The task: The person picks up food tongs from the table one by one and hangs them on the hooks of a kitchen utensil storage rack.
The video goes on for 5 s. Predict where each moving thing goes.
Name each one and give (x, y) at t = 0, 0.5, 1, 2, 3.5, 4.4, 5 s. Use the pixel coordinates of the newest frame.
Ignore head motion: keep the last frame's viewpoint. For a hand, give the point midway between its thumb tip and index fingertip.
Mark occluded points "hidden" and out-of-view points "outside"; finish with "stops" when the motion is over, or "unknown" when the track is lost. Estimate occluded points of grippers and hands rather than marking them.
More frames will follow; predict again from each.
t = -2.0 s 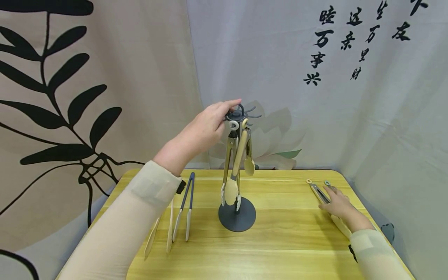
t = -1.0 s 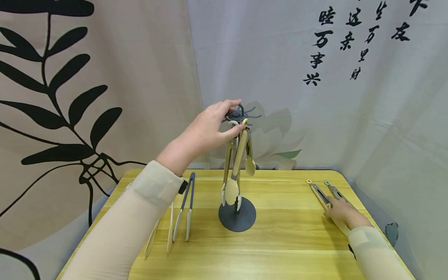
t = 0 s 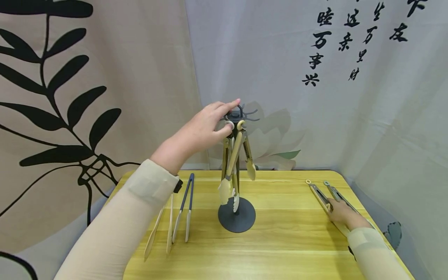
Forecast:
yellow silicone-tipped steel tongs: (326, 203) (325, 203) (324, 202) (319, 195) (306, 174) (300, 166) (294, 162)
right hand: (323, 205) (323, 205) (322, 203) (319, 199) (305, 181) (299, 175) (294, 172)

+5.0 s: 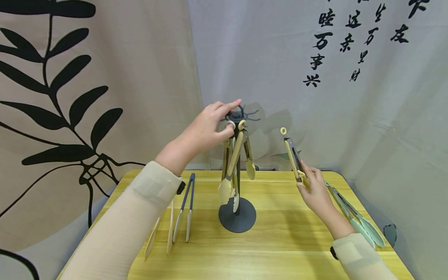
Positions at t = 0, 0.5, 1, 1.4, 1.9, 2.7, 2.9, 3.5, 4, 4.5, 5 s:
yellow silicone-tipped steel tongs: (295, 163) (293, 160) (289, 157) (287, 155) (283, 153) (274, 152) (272, 153) (270, 153) (268, 154) (265, 154) (262, 153)
right hand: (295, 172) (292, 170) (289, 169) (285, 167) (282, 166) (275, 166) (274, 166) (271, 167) (269, 168) (266, 167) (263, 166)

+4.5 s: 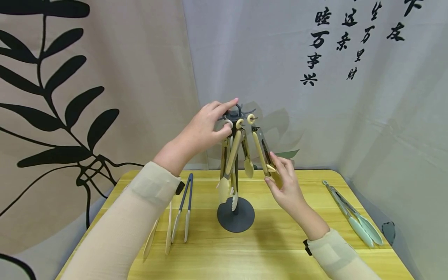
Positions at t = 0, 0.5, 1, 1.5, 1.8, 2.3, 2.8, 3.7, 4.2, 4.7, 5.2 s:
yellow silicone-tipped steel tongs: (262, 153) (259, 153) (256, 154) (253, 155) (252, 155) (248, 157) (248, 157) (248, 157) (245, 159) (244, 160) (242, 161)
right hand: (264, 167) (260, 166) (256, 167) (253, 167) (252, 168) (254, 170) (262, 174) (291, 174) (303, 176) (315, 182) (328, 191)

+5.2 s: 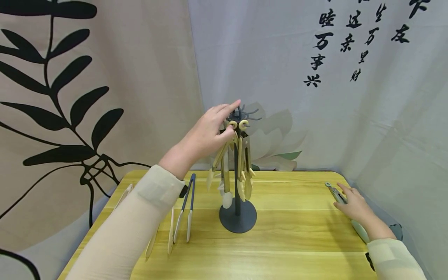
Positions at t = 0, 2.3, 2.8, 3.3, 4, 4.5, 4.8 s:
mint green silicone-tipped steel tongs: (342, 200) hidden hidden (343, 201) (331, 188) (321, 179) (314, 174)

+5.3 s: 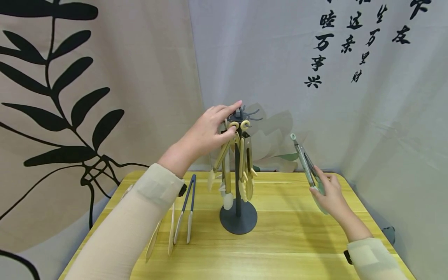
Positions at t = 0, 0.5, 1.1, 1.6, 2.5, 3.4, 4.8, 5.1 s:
mint green silicone-tipped steel tongs: (309, 170) (305, 167) (301, 162) (296, 159) (287, 156) (280, 154) (266, 155) (265, 155)
right hand: (309, 176) (304, 174) (299, 172) (294, 170) (284, 168) (277, 167) (266, 167) (264, 166)

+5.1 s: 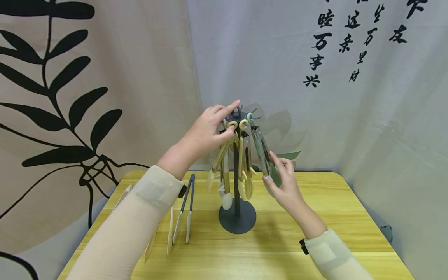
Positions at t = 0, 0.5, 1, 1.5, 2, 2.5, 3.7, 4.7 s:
mint green silicone-tipped steel tongs: (264, 155) (261, 156) (255, 159) stops
left hand: (233, 114) (234, 114) (234, 114) (236, 115) (235, 114) (235, 121) (186, 191) (187, 205)

